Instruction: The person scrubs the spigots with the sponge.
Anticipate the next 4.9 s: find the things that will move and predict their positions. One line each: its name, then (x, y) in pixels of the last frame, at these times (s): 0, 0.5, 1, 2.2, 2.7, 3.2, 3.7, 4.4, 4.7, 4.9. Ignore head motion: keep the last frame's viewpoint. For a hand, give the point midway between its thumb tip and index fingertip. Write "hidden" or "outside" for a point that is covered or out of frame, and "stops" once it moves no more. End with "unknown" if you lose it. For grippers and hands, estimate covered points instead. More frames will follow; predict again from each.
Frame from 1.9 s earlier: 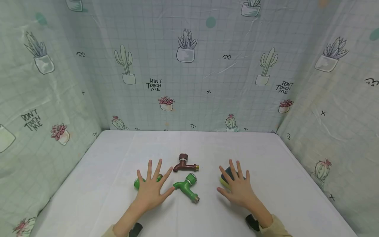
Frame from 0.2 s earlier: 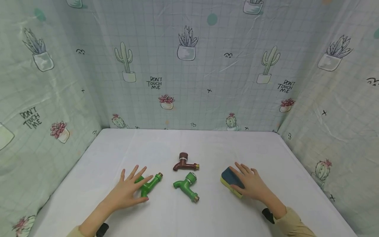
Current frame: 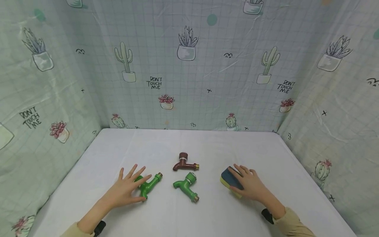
green spigot: (149, 185) (149, 185) (149, 185) (150, 185) (151, 182) (161, 178) (169, 177) (187, 174) (191, 179) (192, 181)
blue and yellow sponge: (232, 180) (232, 180) (231, 180) (232, 180) (233, 180) (233, 180) (230, 179) (215, 179) (211, 178) (211, 178)
left hand: (147, 188) (149, 192) (149, 192) (153, 187) (153, 183) (162, 176) (169, 176) (184, 175) (187, 178) (187, 181)
right hand: (229, 178) (228, 180) (228, 180) (228, 180) (230, 180) (230, 181) (228, 179) (212, 180) (206, 179) (205, 179)

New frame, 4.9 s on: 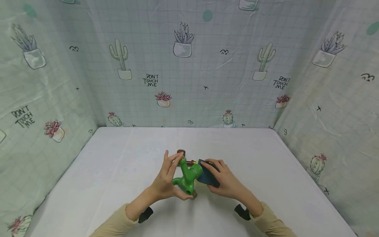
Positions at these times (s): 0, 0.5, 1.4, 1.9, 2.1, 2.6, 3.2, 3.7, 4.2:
blue and yellow sponge: (208, 174) (211, 173) (216, 172) (217, 171) (218, 172) (213, 171) (208, 174) (203, 172) (204, 173)
left hand: (185, 178) (187, 185) (180, 178) (184, 168) (181, 165) (179, 162) (181, 161) (185, 163) (186, 170)
right hand: (203, 175) (206, 175) (211, 174) (213, 173) (214, 173) (211, 174) (204, 178) (200, 177) (199, 180)

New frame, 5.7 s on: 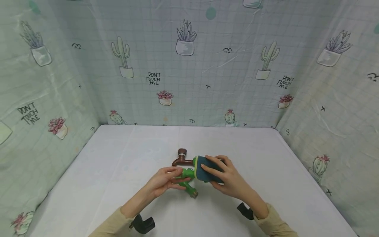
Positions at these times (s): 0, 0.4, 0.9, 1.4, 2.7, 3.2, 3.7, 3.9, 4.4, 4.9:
green spigot: (191, 173) (188, 173) (190, 170) (194, 166) (187, 169) (192, 171) (197, 169) (195, 167) (195, 167) (198, 170)
blue and yellow sponge: (208, 170) (205, 172) (209, 168) hidden (203, 171) (211, 164) (216, 161) stops
left hand: (183, 171) (187, 171) (184, 167) (180, 165) (184, 169) (184, 172) (179, 170) (176, 167) (175, 168) (179, 173)

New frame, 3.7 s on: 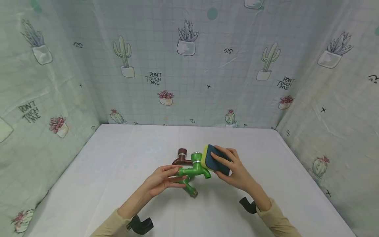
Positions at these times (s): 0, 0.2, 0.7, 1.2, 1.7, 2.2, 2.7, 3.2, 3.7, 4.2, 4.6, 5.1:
green spigot: (197, 169) (195, 167) (195, 166) (198, 169) (201, 174) (202, 178) (199, 178) (197, 176) (193, 171) (194, 178) (195, 181) (194, 177)
blue and yellow sponge: (216, 161) (217, 161) (217, 161) (218, 160) (216, 163) (213, 162) (212, 164) (212, 162) (212, 166) (210, 168) (207, 167) (210, 167)
left hand: (179, 169) (176, 167) (175, 168) (179, 172) (182, 175) (190, 183) (193, 184) (193, 176) (188, 170) (186, 167) (189, 170) (189, 170)
right hand: (212, 164) (213, 165) (214, 165) (215, 165) (214, 166) (211, 167) (209, 168) (209, 164) (208, 170) (206, 174) stops

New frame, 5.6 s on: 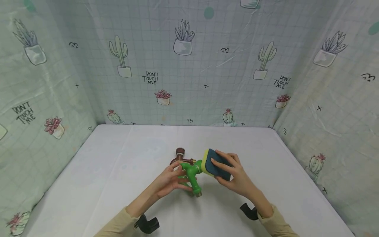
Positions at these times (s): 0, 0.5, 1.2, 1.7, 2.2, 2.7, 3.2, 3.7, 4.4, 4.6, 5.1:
green spigot: (192, 172) (190, 170) (189, 167) (193, 167) (192, 165) (189, 163) (188, 164) (189, 165) (190, 172) stops
blue and yellow sponge: (217, 165) (215, 166) (206, 169) (212, 167) (209, 172) (210, 175) (207, 173) (206, 171) (210, 173) (211, 172) (216, 171)
left hand: (183, 166) (183, 160) (186, 161) (186, 162) (184, 160) (180, 158) (179, 161) (180, 162) (184, 171) stops
right hand: (212, 170) (211, 171) (201, 174) (207, 172) (203, 177) (205, 180) (202, 178) (200, 177) (205, 179) (206, 179) (211, 177)

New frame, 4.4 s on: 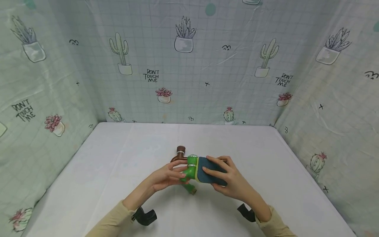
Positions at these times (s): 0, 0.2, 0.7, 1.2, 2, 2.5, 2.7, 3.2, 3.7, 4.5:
green spigot: (191, 170) (191, 170) (192, 170) (192, 170) (197, 178) (198, 176) (198, 177) (198, 174) (197, 173) (197, 177)
blue and yellow sponge: (211, 171) (212, 171) (217, 169) (212, 169) (208, 163) (203, 159) (204, 158) (214, 159) (213, 161) (207, 163)
left hand: (185, 169) (185, 169) (185, 169) (186, 171) (189, 175) (192, 175) (192, 174) (189, 172) (189, 172) (196, 176)
right hand: (206, 178) (207, 177) (212, 175) (207, 174) (204, 171) (198, 168) (200, 168) (209, 167) (211, 168) (204, 169)

